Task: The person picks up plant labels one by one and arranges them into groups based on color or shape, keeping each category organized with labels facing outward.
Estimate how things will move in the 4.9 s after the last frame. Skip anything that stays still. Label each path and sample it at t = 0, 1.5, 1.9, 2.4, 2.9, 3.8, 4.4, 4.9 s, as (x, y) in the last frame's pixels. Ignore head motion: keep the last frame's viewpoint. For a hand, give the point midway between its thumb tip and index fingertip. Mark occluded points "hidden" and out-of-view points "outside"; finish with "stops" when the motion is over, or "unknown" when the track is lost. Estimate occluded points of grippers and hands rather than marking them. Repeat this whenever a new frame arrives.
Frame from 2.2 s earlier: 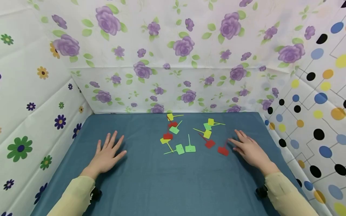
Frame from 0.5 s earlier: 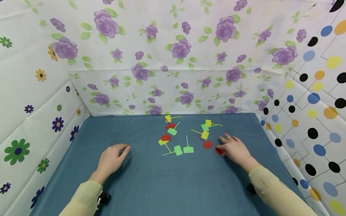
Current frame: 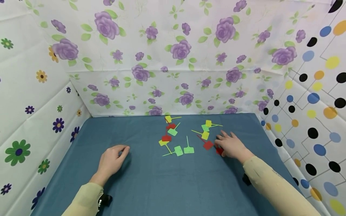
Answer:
red plant label: (220, 151) (222, 147) (215, 143) (196, 145) (173, 153) (143, 160) (125, 159) (121, 157)
left hand: (129, 146) (123, 143) (123, 141) (121, 141) (118, 143) (115, 142) (111, 141) (105, 141)
right hand: (217, 151) (219, 143) (212, 141) (196, 143) (175, 152) (146, 161) (127, 162) (123, 160)

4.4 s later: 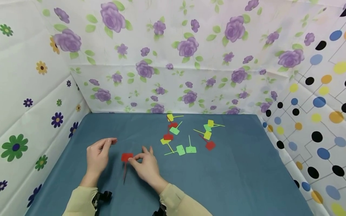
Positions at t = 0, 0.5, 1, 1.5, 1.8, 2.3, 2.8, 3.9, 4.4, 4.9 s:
left hand: (113, 139) (107, 139) (106, 140) (106, 141) (107, 141) (116, 143) (123, 152) (128, 155) stops
right hand: (129, 160) (125, 158) (123, 156) (125, 153) (127, 155) (132, 151) (154, 147) (190, 146) (197, 146) (198, 145)

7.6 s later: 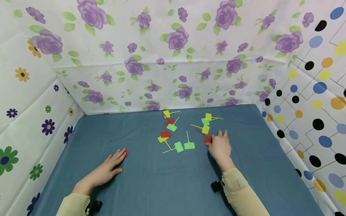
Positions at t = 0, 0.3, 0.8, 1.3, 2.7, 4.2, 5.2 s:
red plant label: (209, 139) (208, 139) (208, 139) (209, 138) (197, 135) (174, 140) (142, 155)
right hand: (207, 139) (206, 138) (206, 139) (206, 138) (197, 138) (177, 141) (145, 151)

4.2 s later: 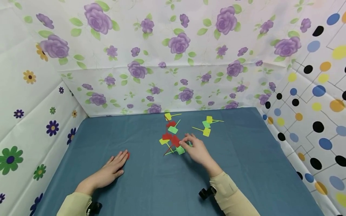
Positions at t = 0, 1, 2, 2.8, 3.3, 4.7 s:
red plant label: (175, 141) (144, 156) (135, 155) (133, 155) (133, 156) (137, 155)
right hand: (178, 143) (147, 152) (140, 153) (139, 153) (139, 153) (152, 152)

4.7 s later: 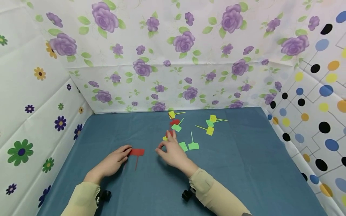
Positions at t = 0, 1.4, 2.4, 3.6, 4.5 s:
left hand: (130, 151) (136, 151) (142, 156) stops
right hand: (156, 150) (179, 146) unknown

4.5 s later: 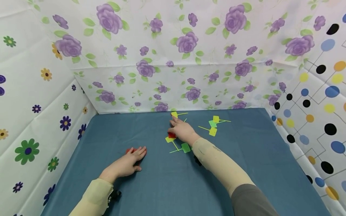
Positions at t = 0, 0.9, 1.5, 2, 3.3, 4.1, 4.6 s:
red plant label: (172, 135) (172, 134) (177, 133) (179, 126) (172, 139) (166, 146) (159, 152)
right hand: (170, 131) (171, 131) (175, 129) (180, 129) (174, 140) (168, 146) (161, 152)

